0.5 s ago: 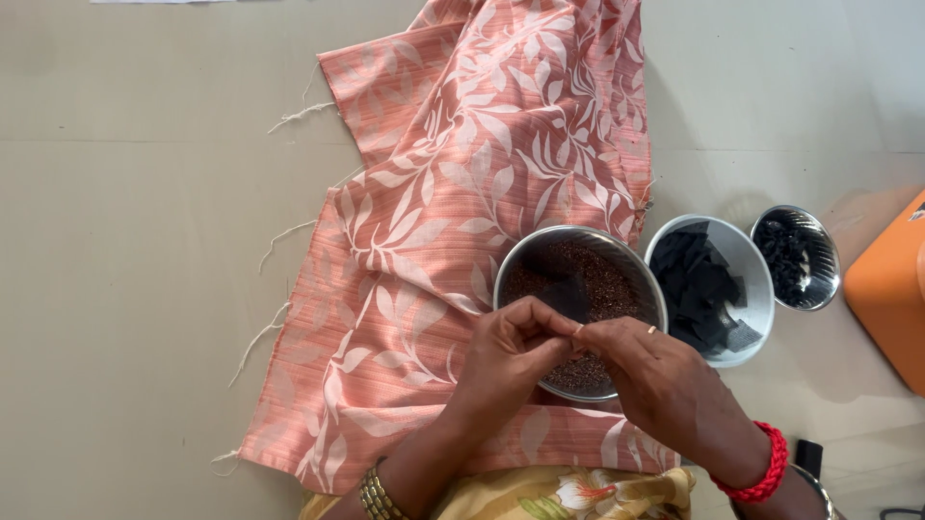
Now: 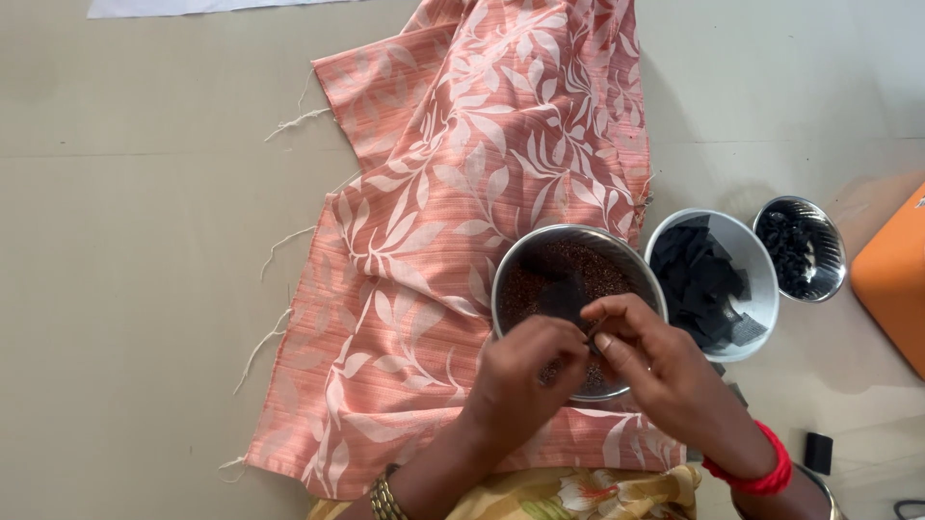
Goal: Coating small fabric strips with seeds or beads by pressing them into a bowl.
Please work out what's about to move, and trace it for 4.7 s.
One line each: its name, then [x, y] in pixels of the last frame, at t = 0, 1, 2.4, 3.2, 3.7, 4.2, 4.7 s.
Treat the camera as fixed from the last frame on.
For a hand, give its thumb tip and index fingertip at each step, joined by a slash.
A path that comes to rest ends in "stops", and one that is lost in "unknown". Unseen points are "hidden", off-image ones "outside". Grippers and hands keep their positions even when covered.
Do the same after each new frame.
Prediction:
black fabric square: [562, 299] [562, 299] [562, 299] [562, 299] [544, 288] [555, 283] [563, 274]
left hand: [581, 361]/[576, 350] [562, 351]/[559, 343] [581, 361]/[570, 353] [518, 311]/[520, 294] [517, 316]/[515, 285] [556, 312]/[533, 276] [569, 305]/[552, 267]
right hand: [601, 344]/[587, 327] [584, 357]/[580, 302] [590, 365]/[582, 326] [779, 247]/[796, 231] [559, 288]/[550, 263] [576, 301]/[567, 295] [589, 300]/[578, 294]

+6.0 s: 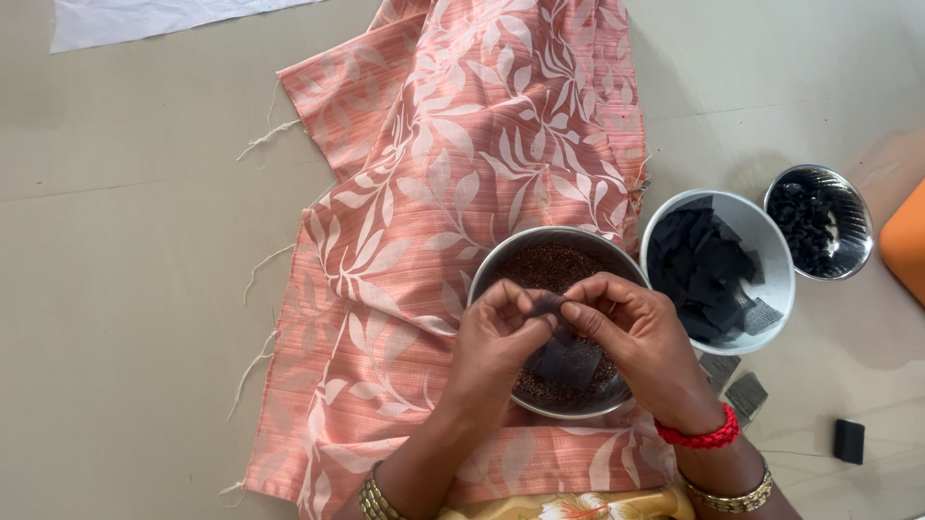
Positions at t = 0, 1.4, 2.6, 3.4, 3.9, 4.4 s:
black fabric square: [548, 308] [542, 304] [547, 321] [554, 324] [563, 290] [568, 283]
left hand: [554, 323]/[533, 312] [522, 306]/[538, 291] [535, 308]/[541, 330] [540, 310]/[547, 331] [551, 304]/[545, 290] [566, 301]/[558, 289]
right hand: [570, 311]/[565, 305] [567, 330]/[561, 313] [555, 348]/[558, 318] [573, 330]/[567, 326] [587, 291]/[585, 275] [586, 297]/[595, 264]

